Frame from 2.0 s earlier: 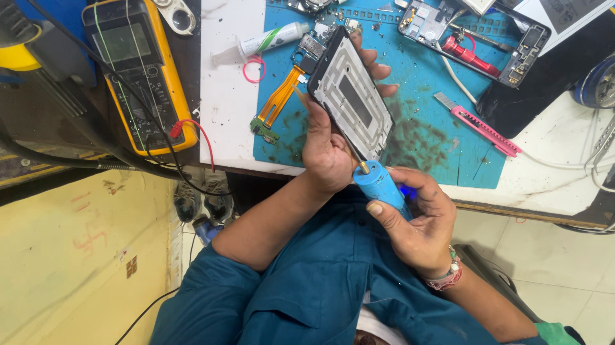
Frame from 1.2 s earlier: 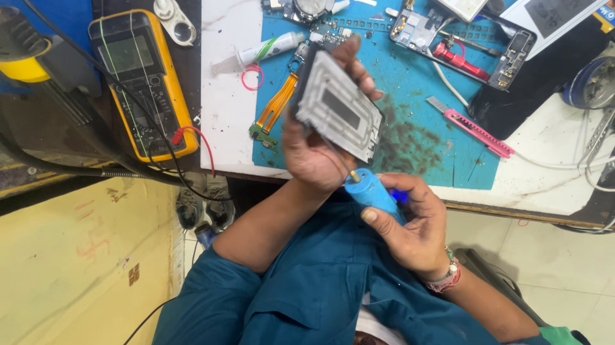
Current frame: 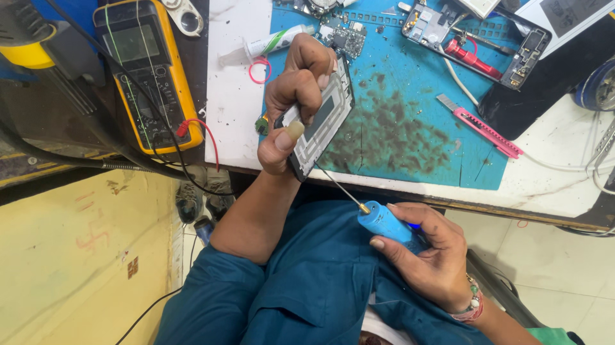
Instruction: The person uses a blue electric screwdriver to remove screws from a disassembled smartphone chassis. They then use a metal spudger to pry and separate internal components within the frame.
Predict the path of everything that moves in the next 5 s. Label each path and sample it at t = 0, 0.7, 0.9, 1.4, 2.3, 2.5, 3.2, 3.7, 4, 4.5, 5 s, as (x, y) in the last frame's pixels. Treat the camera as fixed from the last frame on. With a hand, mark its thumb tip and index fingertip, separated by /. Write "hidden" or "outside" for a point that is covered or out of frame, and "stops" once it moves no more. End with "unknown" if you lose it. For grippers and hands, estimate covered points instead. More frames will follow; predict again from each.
smartphone chassis with grey back plate: (321, 117) (320, 116) (320, 116) (320, 115) (320, 114) (320, 114) (322, 113) (325, 114) (327, 113) (346, 142) (358, 150)
blue electric screwdriver: (388, 224) (387, 224) (387, 224) (388, 225) (387, 225) (387, 225) (388, 225) (389, 228) (391, 230) (393, 227) (402, 215)
left hand: (292, 140)/(303, 121) (293, 136)/(304, 120) (293, 138)/(304, 119) (293, 134)/(304, 118) (292, 133)/(303, 118) (294, 133)/(304, 116) (294, 132)/(305, 116) (295, 130)/(309, 115) (300, 133)/(314, 115) (308, 116)/(337, 128) (327, 106)/(349, 138)
right hand: (378, 242)/(389, 211) (376, 242)/(387, 210) (376, 243)/(387, 211) (377, 242)/(388, 210) (377, 243)/(388, 210) (376, 244)/(387, 211) (377, 243)/(387, 211) (379, 247)/(388, 213) (381, 248)/(390, 216) (385, 239)/(404, 209) (395, 226)/(416, 200)

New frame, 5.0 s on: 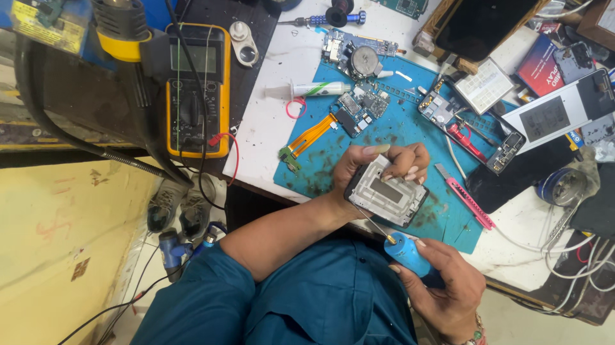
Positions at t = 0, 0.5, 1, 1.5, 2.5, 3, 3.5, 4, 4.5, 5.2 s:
smartphone chassis with grey back plate: (386, 192) (387, 191) (387, 188) (389, 189) (387, 182) (404, 215) (393, 226) (402, 203) (406, 194) (400, 200)
blue electric screwdriver: (408, 255) (416, 253) (427, 254) (412, 243) (482, 276) (527, 232) stops
dirty grey cloth rag: (586, 171) (586, 171) (586, 171) (586, 171) (586, 171) (586, 171) (586, 171) (586, 171) (586, 171) (592, 157)
left hand: (371, 151)/(377, 181) (373, 147)/(381, 178) (373, 141)/(380, 172) (375, 143)/(381, 174) (364, 126)/(392, 152) (376, 184)/(391, 192) (360, 217)/(369, 207) (402, 196)/(421, 194) (360, 207)/(359, 159) (398, 218)/(403, 174)
right hand: (396, 265)/(419, 245) (404, 262)/(429, 242) (413, 263)/(438, 243) (402, 252)/(424, 232) (476, 277)/(501, 269) (423, 224)/(435, 207) (418, 208)/(413, 198) (462, 168)/(470, 165) (406, 229)/(428, 189) (595, 178)/(606, 189)

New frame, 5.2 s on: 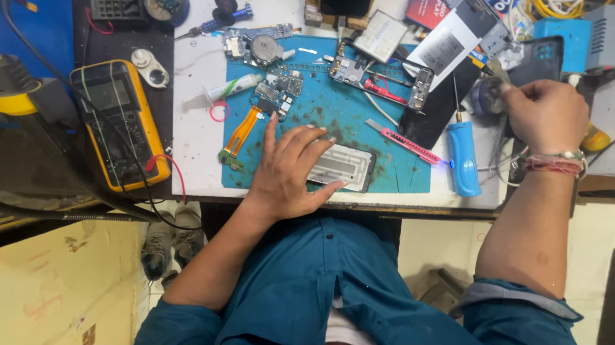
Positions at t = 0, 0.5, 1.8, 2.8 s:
smartphone chassis with grey back plate: (334, 167) (336, 165) (327, 167) (321, 172)
dirty grey cloth rag: (504, 73) (588, 69) (354, 156) (318, 151)
left hand: (340, 184)/(328, 142) (339, 179)/(331, 155) (334, 205)/(347, 181) (334, 211)/(347, 185)
right hand: (510, 91)/(524, 98) (570, 90)/(563, 88) (357, 159)/(358, 153) (308, 151)/(318, 144)

